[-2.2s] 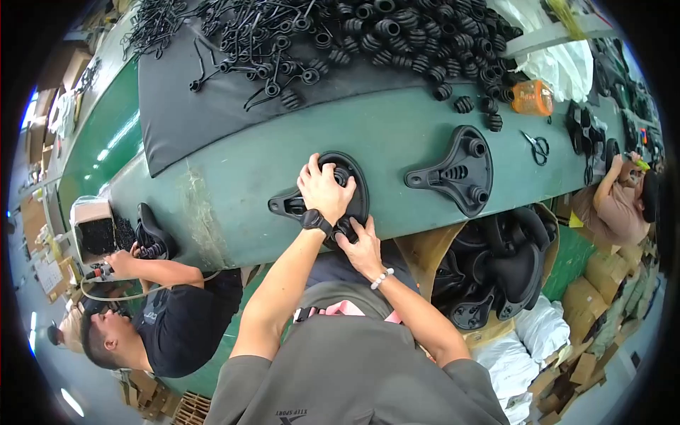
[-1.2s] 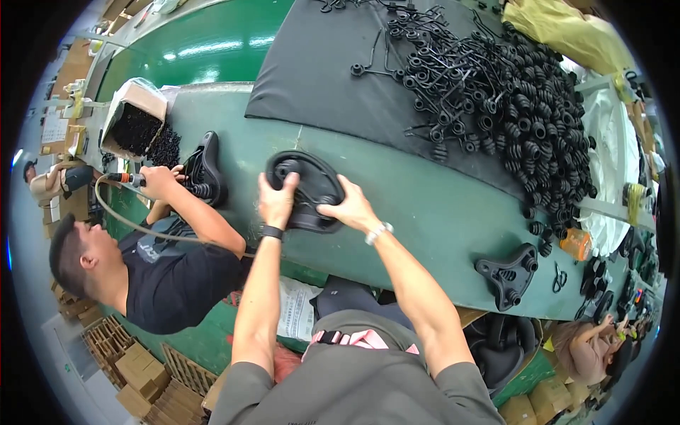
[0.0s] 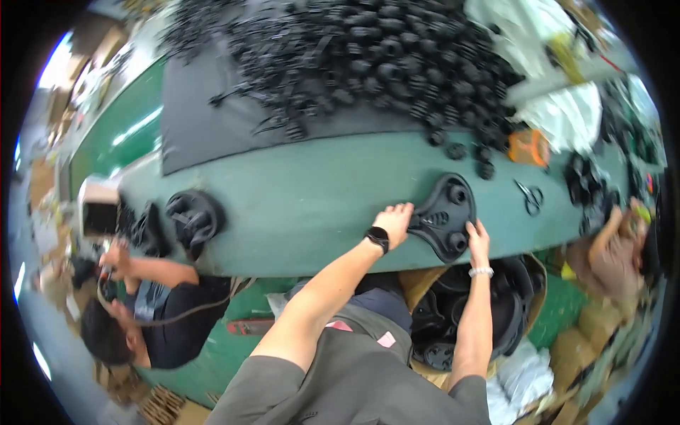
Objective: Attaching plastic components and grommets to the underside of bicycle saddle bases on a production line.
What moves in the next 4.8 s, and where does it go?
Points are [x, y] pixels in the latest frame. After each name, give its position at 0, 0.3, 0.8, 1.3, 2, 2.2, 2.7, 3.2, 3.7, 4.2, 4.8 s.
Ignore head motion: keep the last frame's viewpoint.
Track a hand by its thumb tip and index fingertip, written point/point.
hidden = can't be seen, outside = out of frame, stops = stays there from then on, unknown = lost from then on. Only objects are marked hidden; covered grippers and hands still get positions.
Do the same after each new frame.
black bicycle saddle: [444, 217] [383, 213] [291, 220] [284, 222] [220, 269] [221, 269] [284, 249] [310, 226] [295, 226] stops
black wire saddle rail: hidden hidden hidden hidden hidden hidden hidden hidden hidden [319, 209] [312, 222]
left hand: [402, 233]/[408, 204] [343, 237]/[344, 208] [289, 261]/[269, 239] [279, 202]/[262, 186] [205, 309]/[195, 284] [205, 312]/[191, 287] [277, 238]/[264, 212] [321, 215]/[317, 181] [295, 244]/[271, 222] [282, 250]/[272, 224] [281, 247]/[272, 222]
right hand: [467, 221]/[472, 215] [414, 214]/[425, 203] [310, 209]/[324, 189] [312, 230]/[337, 206] [296, 284]/[276, 259] [307, 276]/[291, 243] [320, 255]/[342, 224] [331, 254]/[356, 235] [285, 57]/[297, 63] [293, 224]/[278, 198] [295, 245]/[286, 229]

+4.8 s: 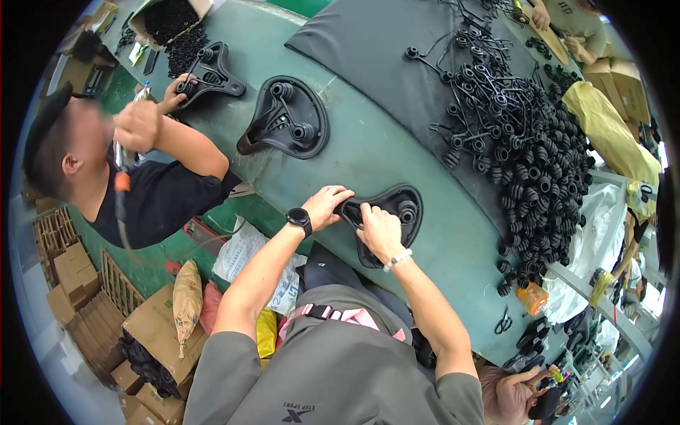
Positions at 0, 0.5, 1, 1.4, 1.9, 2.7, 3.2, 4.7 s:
black bicycle saddle: [385, 221] [388, 224] [384, 221] [384, 219] [352, 166] [307, 117] stops
black wire saddle rail: [387, 225] [388, 228] [389, 230] [390, 229] [352, 168] [310, 116] stops
left hand: [336, 217]/[351, 192] [397, 230]/[391, 187] [405, 214]/[398, 194] [415, 220]/[404, 178] [357, 158]/[324, 145] [323, 222]/[318, 223] [362, 278]/[357, 270] [349, 243]/[352, 231]
right hand: [359, 231]/[366, 214] [383, 262]/[409, 245] [368, 255]/[384, 243] [374, 252]/[401, 247] [369, 195]/[386, 178] [380, 277]/[378, 278] [404, 330]/[394, 327] [420, 355]/[425, 361]

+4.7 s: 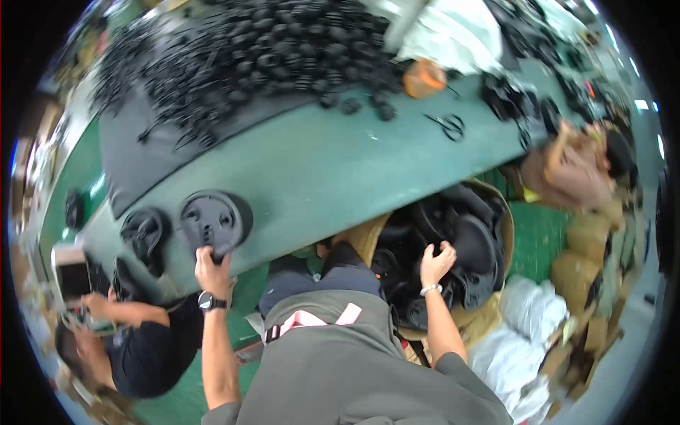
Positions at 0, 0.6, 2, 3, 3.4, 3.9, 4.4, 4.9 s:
black bicycle saddle: [212, 223] [232, 230] [215, 220] stops
black bicycle saddle: hidden [463, 237] [296, 193] [304, 193] [295, 190] [296, 182] stops
black bicycle saddle: hidden hidden hidden [398, 180] [382, 176] [382, 176] [390, 175] [390, 174]
black ribbed rubber grommet: hidden hidden [343, 101] [343, 101] [343, 101] [334, 107] [392, 145] [389, 148]
black ribbed rubber grommet: [350, 105] [350, 105] [350, 105] [350, 105] [350, 105] [400, 130] [409, 189] [407, 191]
left hand: [226, 254]/[213, 247] [264, 258]/[253, 241] [304, 238]/[307, 230] [288, 192]/[279, 178] [294, 168]/[277, 157] [337, 109]/[321, 113] [390, 163]/[395, 143] [388, 162]/[393, 144]
right hand: [430, 245]/[443, 244] [476, 244]/[490, 229] [496, 231]/[484, 242] [429, 205]/[426, 199] [383, 127]/[393, 112] [403, 136]/[398, 132] [408, 197]/[407, 189] [397, 206]/[409, 186]

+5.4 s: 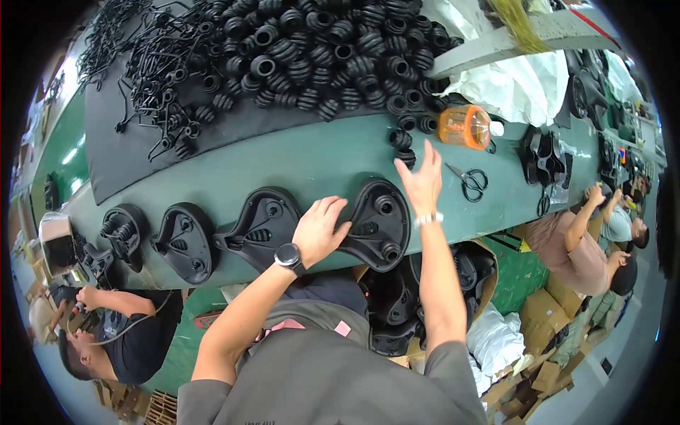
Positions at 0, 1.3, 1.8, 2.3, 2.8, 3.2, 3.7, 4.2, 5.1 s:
black bicycle saddle: [263, 228] [276, 227] [275, 230] [264, 234] [252, 240] stops
black wire saddle rail: hidden hidden hidden hidden hidden hidden hidden [176, 103] [191, 252]
black ribbed rubber grommet: [405, 158] [281, 210] [272, 213] stops
black ribbed rubber grommet: [399, 139] [303, 246] [292, 255] [284, 260] stops
black ribbed rubber grommet: hidden hidden [344, 128] [261, 251] [191, 266] [190, 284] [206, 264] [196, 268] hidden
black ribbed rubber grommet: hidden hidden hidden [350, 115] [229, 276] [221, 273] [198, 217] [200, 227] [200, 227]
left hand: [347, 224]/[344, 201] [303, 265]/[300, 255] [294, 273]/[293, 261] [273, 258]/[261, 240] [200, 278]/[188, 251] [197, 289]/[184, 272] [215, 272]/[205, 255] [195, 267]/[183, 253] [186, 263]/[172, 241]
right hand: [400, 160]/[429, 142] [288, 219]/[281, 197] [327, 131]/[359, 110] [336, 121]/[355, 105] [216, 246]/[214, 254] [214, 251]/[212, 263] [199, 230]/[190, 215] [174, 118]/[165, 99] [188, 263]/[179, 254]

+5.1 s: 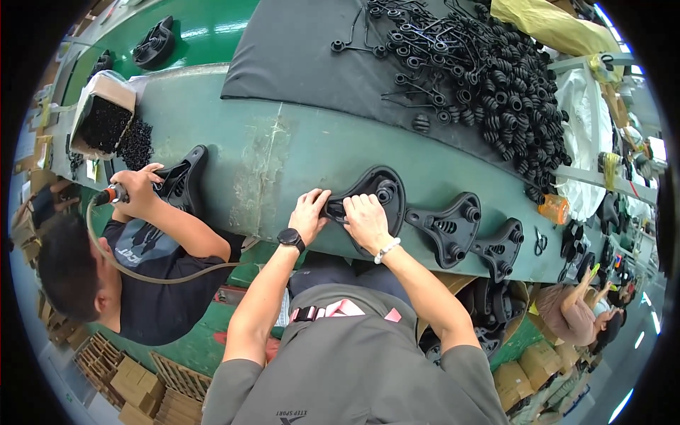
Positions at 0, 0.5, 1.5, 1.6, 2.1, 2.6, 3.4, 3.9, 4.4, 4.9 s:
black bicycle saddle: [370, 209] [364, 211] [364, 208] [362, 209] [361, 207] [363, 208] [364, 208] [288, 179] [280, 182] [280, 182]
black bicycle saddle: [448, 227] [448, 227] [448, 227] [448, 227] [448, 227] [448, 227] [448, 227] [448, 227] [446, 232] [410, 223]
black wire saddle rail: [367, 212] [367, 216] [367, 213] [366, 215] [360, 212] [365, 216] [369, 211] [286, 181] [275, 183] [275, 183]
left hand: [324, 221]/[328, 192] [389, 205]/[383, 175] [390, 196]/[379, 178] [389, 195]/[379, 173] [375, 245]/[372, 223] [367, 256]/[368, 232] [387, 202]/[371, 174] [298, 170]/[285, 146] [412, 236]/[420, 197] [369, 231]/[385, 202]
right hand: [347, 222]/[349, 208] [362, 250]/[386, 233] [363, 244]/[377, 231] [363, 244]/[378, 232] [368, 246]/[385, 231] [374, 245]/[386, 233] [366, 245]/[380, 230] [286, 216]/[305, 204] [475, 217]/[488, 212] [430, 144]/[449, 129]

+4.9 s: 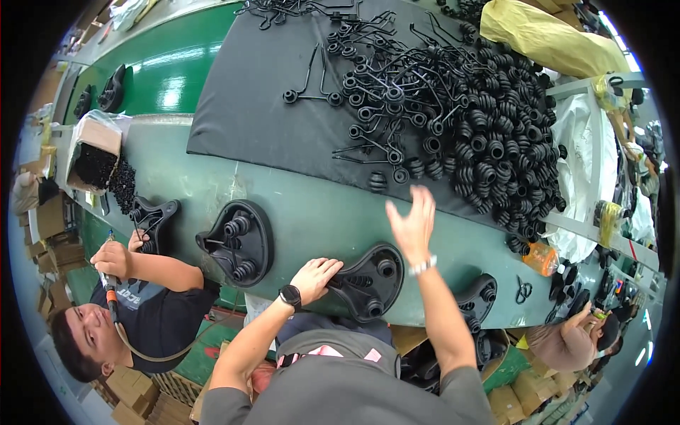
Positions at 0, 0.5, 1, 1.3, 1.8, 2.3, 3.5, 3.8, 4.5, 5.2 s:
black bicycle saddle: [369, 282] [370, 280] [371, 274] [370, 271] [378, 273] [366, 272] [364, 274] [359, 274] [336, 177] [247, 162]
black wire saddle rail: hidden [414, 206] [442, 250] [413, 297] [372, 281] [368, 280] [370, 282] [365, 280] [334, 182] [247, 163]
left hand: [325, 289]/[341, 263] [326, 285]/[341, 262] [327, 282]/[339, 255] [326, 278]/[336, 254] [331, 277]/[340, 253] [397, 276]/[388, 244] [393, 280]/[393, 254] [392, 273]/[386, 246] [352, 172]/[308, 118] [243, 132]/[219, 118]
right hand: [389, 207]/[413, 189] [433, 220]/[435, 212] [430, 251]/[454, 235] [390, 291]/[393, 274] [352, 285]/[351, 272] [368, 305]/[387, 291] [362, 309]/[379, 293] [359, 306]/[379, 292] [341, 219]/[380, 181] [413, 301]/[427, 273]

